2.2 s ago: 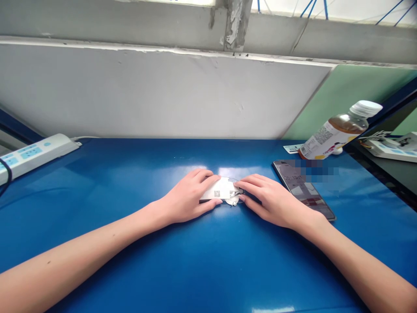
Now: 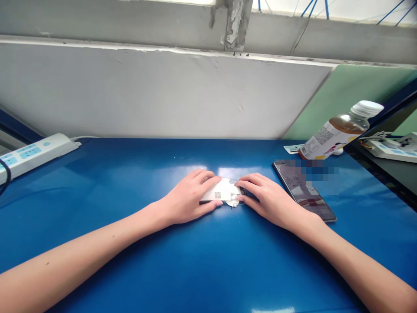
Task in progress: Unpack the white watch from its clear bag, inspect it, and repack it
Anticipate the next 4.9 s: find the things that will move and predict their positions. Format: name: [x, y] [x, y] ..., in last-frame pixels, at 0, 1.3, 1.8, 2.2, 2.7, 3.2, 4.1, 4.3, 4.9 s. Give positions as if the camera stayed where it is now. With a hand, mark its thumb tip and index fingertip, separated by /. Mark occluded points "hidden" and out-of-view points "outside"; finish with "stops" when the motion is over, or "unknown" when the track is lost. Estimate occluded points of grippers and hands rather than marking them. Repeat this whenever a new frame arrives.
white watch in clear plastic bag: [222, 190] [222, 192] [221, 192] [221, 192] [220, 193] [225, 199] [226, 194] [225, 199] [225, 193]
right hand: [239, 197]/[233, 189] [244, 188]/[238, 177] [234, 207]/[226, 188] [233, 204]/[224, 189] [232, 206]/[221, 186] [242, 192]/[226, 186] [243, 178]/[240, 180] [241, 181]/[236, 182] [230, 219]/[227, 176]

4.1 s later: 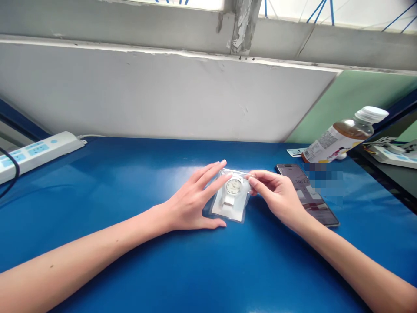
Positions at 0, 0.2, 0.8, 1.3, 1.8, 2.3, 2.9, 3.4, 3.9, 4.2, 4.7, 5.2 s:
white watch in clear plastic bag: [231, 196] [229, 200] [228, 194] [231, 195] [232, 191] [232, 192] [232, 191] [229, 189] [227, 185] [227, 188] stops
left hand: [226, 225]/[233, 175] [226, 227]/[233, 175] [227, 207]/[226, 174] [225, 220]/[225, 173] [225, 216]/[223, 173] [225, 216]/[222, 173] unknown
right hand: [248, 179]/[244, 182] [246, 183]/[240, 183] [233, 220]/[230, 178] [236, 215]/[233, 177] [237, 209]/[237, 171] [238, 208]/[238, 171] [240, 209]/[237, 172] [241, 206]/[238, 172] [244, 192]/[238, 177] [242, 197]/[237, 175] [240, 203]/[235, 172] [239, 203]/[235, 174]

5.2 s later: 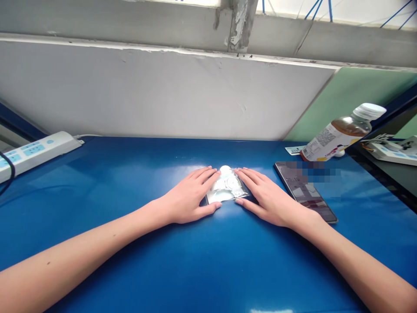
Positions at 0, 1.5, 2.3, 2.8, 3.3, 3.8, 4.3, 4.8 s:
left hand: [221, 206]/[222, 174] [221, 205]/[223, 174] [217, 203]/[223, 175] [220, 202]/[224, 176] [216, 194]/[221, 179] [219, 209]/[224, 176] [219, 208]/[220, 179] [219, 204]/[216, 177]
right hand: [237, 201]/[233, 173] [237, 200]/[234, 172] [236, 202]/[233, 173] [236, 203]/[232, 176] [245, 192]/[236, 188] [247, 183]/[239, 175] [239, 200]/[237, 174] [239, 202]/[240, 173]

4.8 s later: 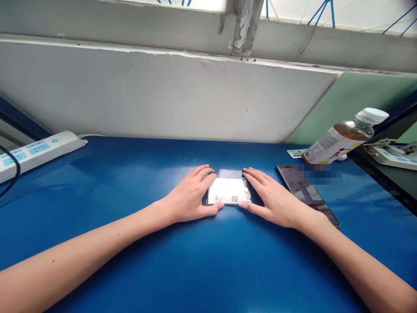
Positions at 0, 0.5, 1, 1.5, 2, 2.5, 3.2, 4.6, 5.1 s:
right hand: [241, 204]/[242, 175] [238, 200]/[236, 177] [247, 192]/[235, 179] [247, 193]/[236, 181] [250, 192]/[238, 188] [249, 191]/[240, 186] [248, 196]/[234, 190] [244, 196]/[236, 188] [243, 197]/[234, 188]

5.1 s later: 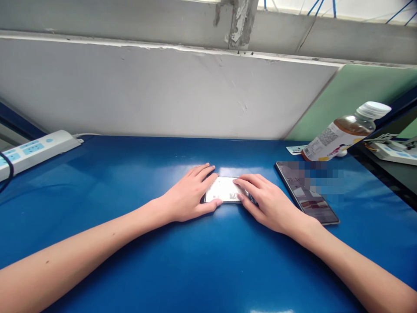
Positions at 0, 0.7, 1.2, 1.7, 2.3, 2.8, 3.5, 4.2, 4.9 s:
right hand: [241, 195]/[232, 186] [239, 197]/[231, 185] [240, 196]/[232, 185] [240, 196]/[232, 184] [240, 196]/[232, 185] [240, 195]/[235, 180] [255, 183]/[247, 175] [243, 194]/[239, 192] [241, 205]/[234, 191]

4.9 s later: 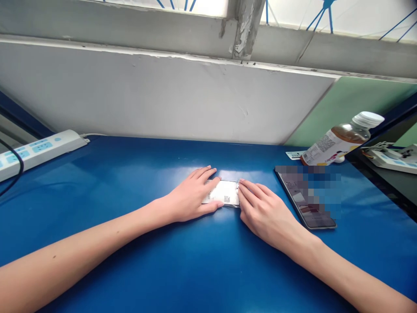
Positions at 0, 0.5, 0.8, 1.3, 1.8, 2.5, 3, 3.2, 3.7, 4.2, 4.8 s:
white watch in clear plastic bag: [222, 193] [221, 193] [221, 192] [222, 191] [230, 189] [234, 197] [233, 195] [233, 195] [233, 195] [233, 195] [228, 189]
left hand: [222, 206]/[221, 182] [220, 204]/[223, 181] [222, 206]/[223, 180] [222, 205]/[220, 178] [222, 199]/[229, 183] [222, 220]/[227, 171] [224, 219]/[227, 178] [224, 218]/[227, 178] [225, 218]/[228, 178] [224, 217]/[227, 178] [216, 194]/[223, 177]
right hand: [241, 207]/[235, 193] [238, 208]/[232, 203] [237, 205]/[231, 199] [239, 198]/[229, 185] [248, 189]/[243, 185] [244, 181]/[240, 174] [238, 211]/[233, 177] unknown

